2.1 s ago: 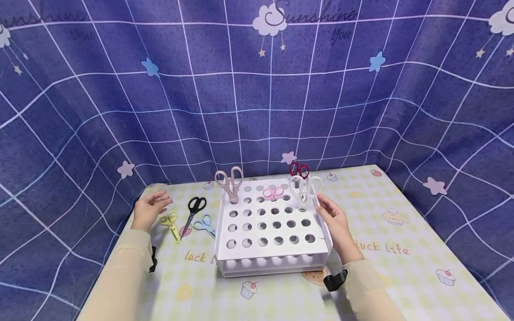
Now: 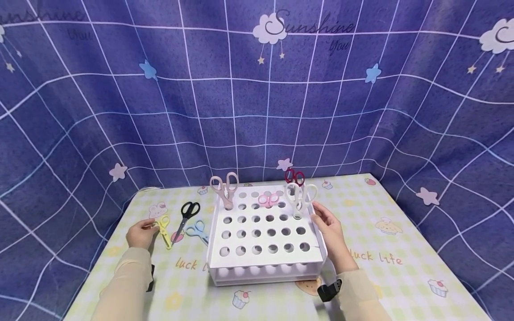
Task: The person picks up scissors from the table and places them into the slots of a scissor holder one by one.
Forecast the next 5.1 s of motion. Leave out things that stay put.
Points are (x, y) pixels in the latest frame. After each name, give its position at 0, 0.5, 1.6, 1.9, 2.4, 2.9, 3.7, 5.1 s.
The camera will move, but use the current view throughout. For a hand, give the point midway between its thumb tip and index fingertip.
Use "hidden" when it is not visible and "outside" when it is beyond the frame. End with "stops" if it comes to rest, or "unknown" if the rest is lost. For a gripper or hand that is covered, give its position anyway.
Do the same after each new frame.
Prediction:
yellow scissors: (163, 230) (163, 230) (162, 233) (161, 231) (163, 229) (161, 222) (164, 200) (187, 178)
left hand: (150, 224) (148, 222) (142, 230) (142, 225) (147, 222) (146, 212) (148, 189) (167, 166)

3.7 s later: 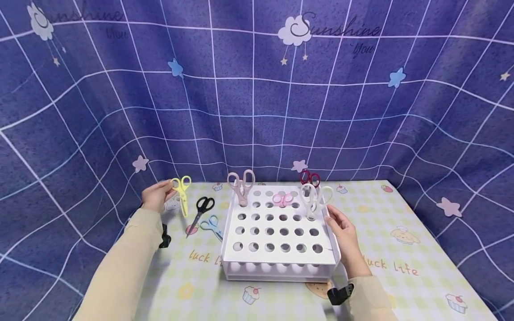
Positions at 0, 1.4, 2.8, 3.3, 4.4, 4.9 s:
yellow scissors: (182, 193) (207, 173) (228, 191) (237, 198) (239, 213) (240, 218)
left hand: (168, 181) (189, 161) (207, 181) (219, 189) (222, 203) (224, 209)

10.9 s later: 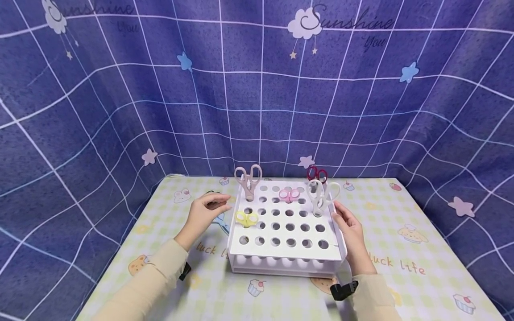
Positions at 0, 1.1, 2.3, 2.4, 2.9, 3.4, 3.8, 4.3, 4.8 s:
left hand: (224, 201) (207, 193) (202, 190) (199, 190) (201, 191) stops

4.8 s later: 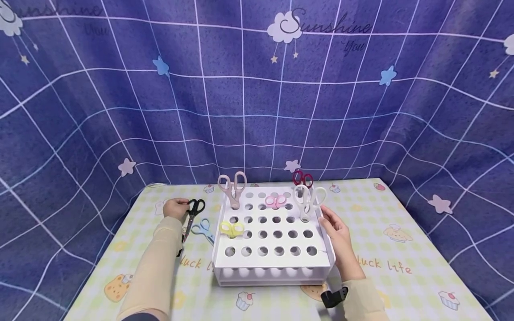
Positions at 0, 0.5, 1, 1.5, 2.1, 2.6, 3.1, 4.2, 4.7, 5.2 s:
black scissors: (192, 216) (192, 217) (187, 214) (189, 205) (194, 197) (189, 184) (187, 176) (185, 173) (183, 173) (189, 176)
left hand: (183, 204) (182, 205) (176, 201) (177, 191) (177, 184) (172, 173) (169, 165) (167, 161) (161, 163) (166, 165)

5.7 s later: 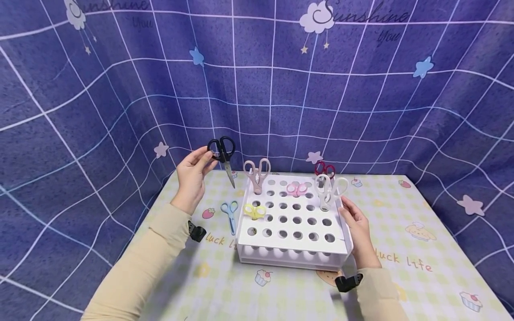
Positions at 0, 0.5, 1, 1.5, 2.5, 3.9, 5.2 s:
black scissors: (226, 160) (240, 163) (256, 172) (271, 183) (289, 191) (299, 203) (300, 208)
left hand: (204, 150) (220, 152) (236, 160) (252, 170) (271, 179) (283, 194) (285, 202)

